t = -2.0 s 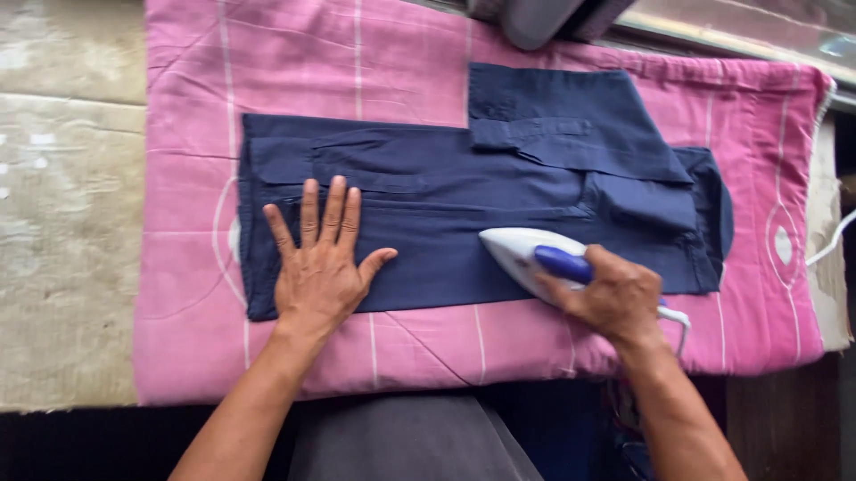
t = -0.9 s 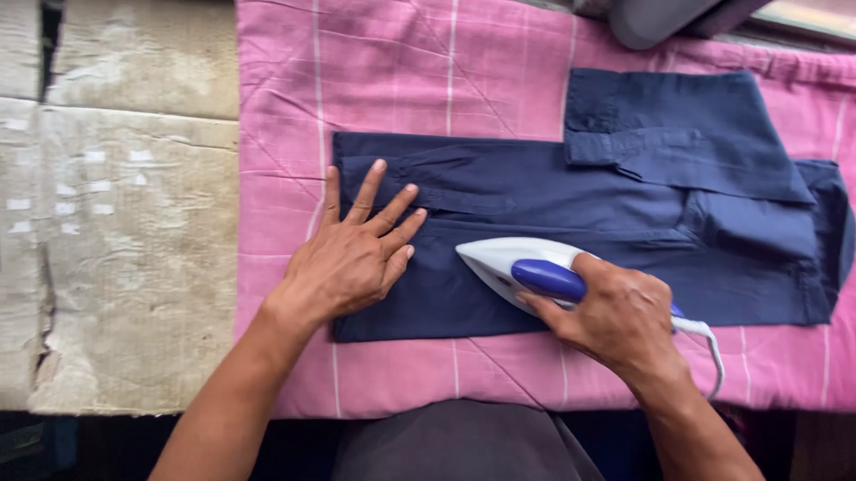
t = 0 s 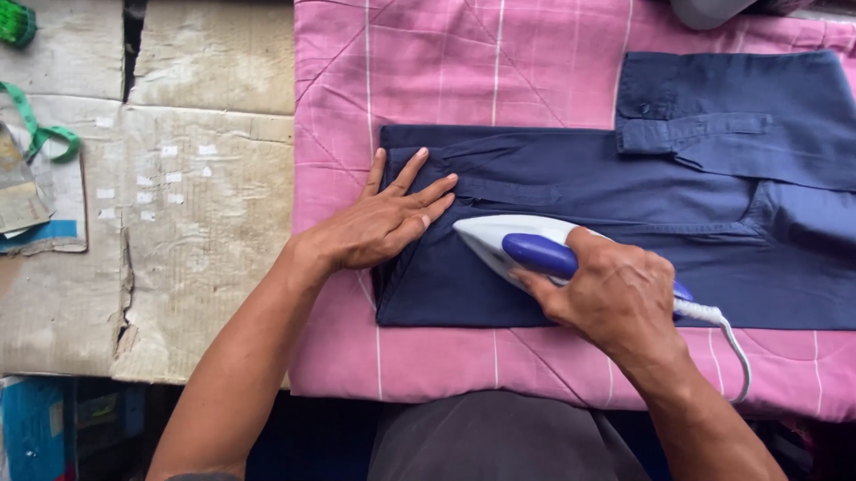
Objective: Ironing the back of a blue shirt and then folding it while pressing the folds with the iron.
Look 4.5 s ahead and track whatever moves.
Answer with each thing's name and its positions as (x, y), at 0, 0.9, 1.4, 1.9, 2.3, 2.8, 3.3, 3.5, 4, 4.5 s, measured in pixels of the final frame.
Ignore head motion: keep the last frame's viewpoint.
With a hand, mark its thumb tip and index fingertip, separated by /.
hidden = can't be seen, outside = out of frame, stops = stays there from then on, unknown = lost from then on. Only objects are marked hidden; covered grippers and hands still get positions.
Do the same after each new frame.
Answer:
white and purple iron: (555, 262) (533, 283) (609, 268) (814, 313) (758, 309) outside outside outside outside outside
navy blue button shirt: (642, 207) (642, 207) (642, 207) (642, 207) (642, 207) (642, 207) (642, 207) (642, 207) (722, 182) (538, 219)
left hand: (424, 224)/(456, 201) (422, 225)/(452, 201) (417, 224)/(452, 201) (415, 227)/(447, 201) (528, 295)/(543, 231) (514, 293)/(527, 227) (540, 203)/(539, 175) (600, 128)/(547, 122) (611, 108)/(579, 135) (336, 197)/(332, 180)
right hand: (515, 280)/(570, 267) (480, 318)/(517, 289) (546, 281)/(597, 268) (748, 300)/(810, 315) (651, 307)/(705, 306) outside outside outside outside outside

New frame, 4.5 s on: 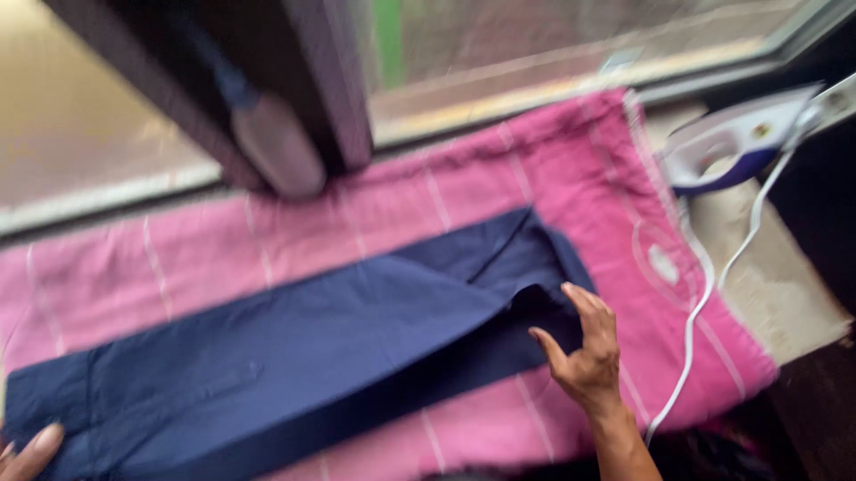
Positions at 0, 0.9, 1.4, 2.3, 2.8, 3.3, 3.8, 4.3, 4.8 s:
white and purple iron: (733, 143) (733, 143) (733, 143) (733, 143) (671, 167) (359, 336) (384, 375) (222, 384) (438, 339)
navy blue button shirt: (301, 361) (349, 364) (354, 353) (354, 353) (354, 353) (354, 353) (354, 353) (370, 350) (334, 362)
left hand: (40, 435)/(51, 416) (93, 480)/(68, 463) (195, 459)/(131, 428) (210, 444)/(142, 398) (202, 425)/(138, 387) (196, 410)/(140, 380) (136, 417)/(40, 421) (169, 398)/(117, 404) (116, 427)/(119, 399)
right hand: (535, 329)/(567, 290) (574, 347)/(544, 331) (393, 398)/(381, 349) (687, 233)/(752, 232) (694, 174)/(692, 167) (403, 334)/(446, 324) (436, 317)/(491, 329) (289, 334)/(340, 339) (469, 289)/(512, 299)

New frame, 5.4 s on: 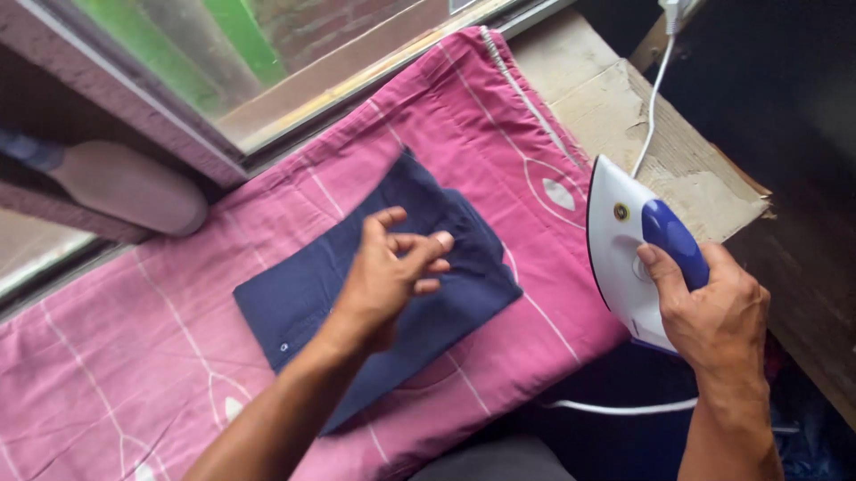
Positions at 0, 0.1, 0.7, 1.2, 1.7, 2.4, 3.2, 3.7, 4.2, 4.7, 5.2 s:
white and purple iron: (642, 257) (659, 265) (430, 278) (315, 290) (291, 275) (402, 228) (345, 242) (431, 156) (483, 254) (441, 289) (464, 274)
left hand: (437, 240)/(401, 217) (451, 257)/(416, 232) (334, 313)/(283, 286) (392, 433)/(370, 368) (391, 433)/(374, 369) (306, 315)/(264, 284) (408, 405)/(396, 344) (321, 334)/(288, 297) (296, 323)/(263, 286) (295, 314)/(259, 277) (314, 328)/(272, 283)
right hand: (644, 251)/(674, 276) (658, 264)/(686, 286) (412, 287)/(453, 287) (311, 334)/(350, 294) (292, 317)/(320, 272) (383, 248)/(427, 215) (342, 279)/(378, 237) (402, 190)/(442, 151) (467, 280)/(512, 244) (434, 314)/(482, 297) (453, 260)/(501, 272)

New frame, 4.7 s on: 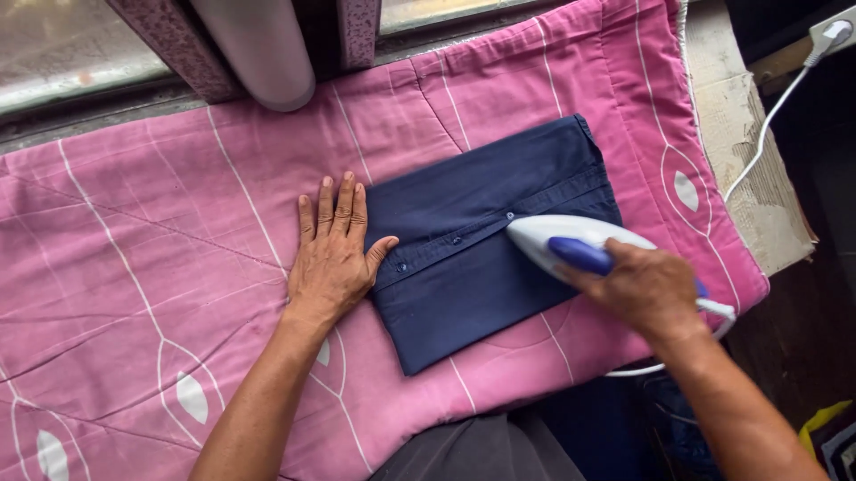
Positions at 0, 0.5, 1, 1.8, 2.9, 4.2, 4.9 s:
white and purple iron: (588, 254) (622, 246) (579, 209) (501, 276) (584, 184) (682, 277) (701, 301)
navy blue button shirt: (488, 243) (488, 243) (488, 243) (488, 243) (488, 243) (489, 251) (446, 290)
left hand: (398, 239)/(362, 185) (426, 260)/(386, 198) (427, 257)/(383, 197) (378, 235)/(373, 195) (424, 253)/(383, 200) (394, 261)/(373, 242) (583, 352)/(582, 331)
right hand: (559, 277)/(612, 272) (608, 228)/(648, 252) (566, 187)/(612, 200) (469, 318)/(509, 292) (576, 161)/(621, 179) (668, 259)/(699, 278) (692, 298)/(722, 317)

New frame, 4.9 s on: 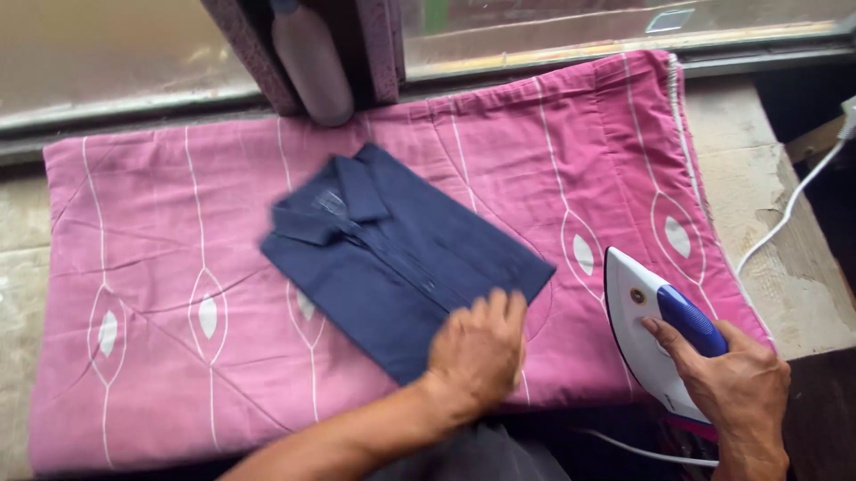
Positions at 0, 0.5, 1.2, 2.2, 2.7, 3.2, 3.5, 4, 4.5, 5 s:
white and purple iron: (662, 334) (449, 275) (380, 182) (440, 249) (350, 297) (270, 258) (352, 308) (443, 292) (392, 194) (377, 183)
left hand: (514, 342)/(513, 319) (389, 246)/(373, 214) (387, 246)/(361, 204) (356, 231)/(365, 204) (324, 231)/(314, 228) (320, 231)/(314, 227) (317, 231)/(312, 227) (358, 260)/(365, 215) (371, 267)/(369, 216) (375, 302)/(368, 242)
right hand: (647, 325)/(690, 358) (450, 281)/(494, 275) (393, 197)/(440, 200) (454, 261)/(499, 258) (373, 308)/(422, 319) (298, 287)/(350, 285) (365, 332)/(413, 345) (468, 320)/(522, 321) (408, 203)/(448, 204) (388, 173)/(435, 171)

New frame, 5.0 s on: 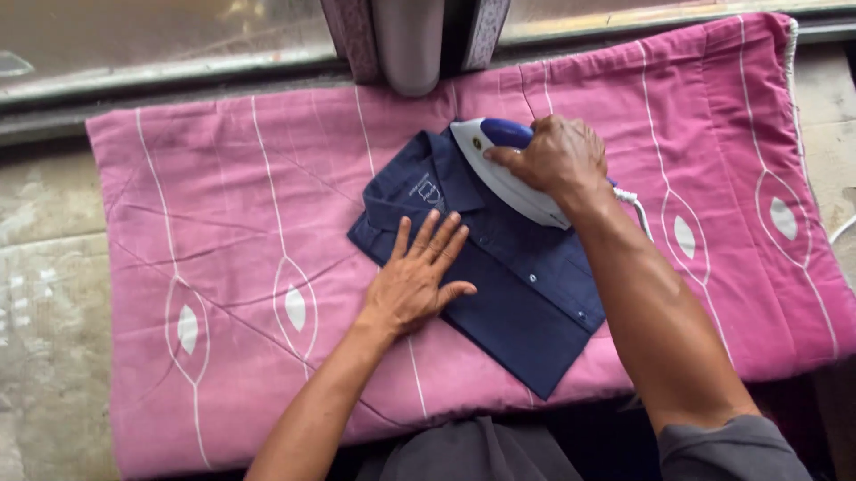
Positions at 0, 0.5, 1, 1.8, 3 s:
white and purple iron: (515, 167) (556, 349) outside outside outside
navy blue button shirt: (488, 261) (488, 261) (488, 261) (505, 259) (498, 306)
left hand: (476, 291)/(466, 227) (442, 266)/(440, 223) (430, 306)/(412, 270) (513, 352)/(476, 358) (484, 372)/(465, 358)
right hand: (491, 152)/(535, 148) (522, 348)/(568, 342) (709, 454)/(770, 465) outside (567, 303)/(573, 274)

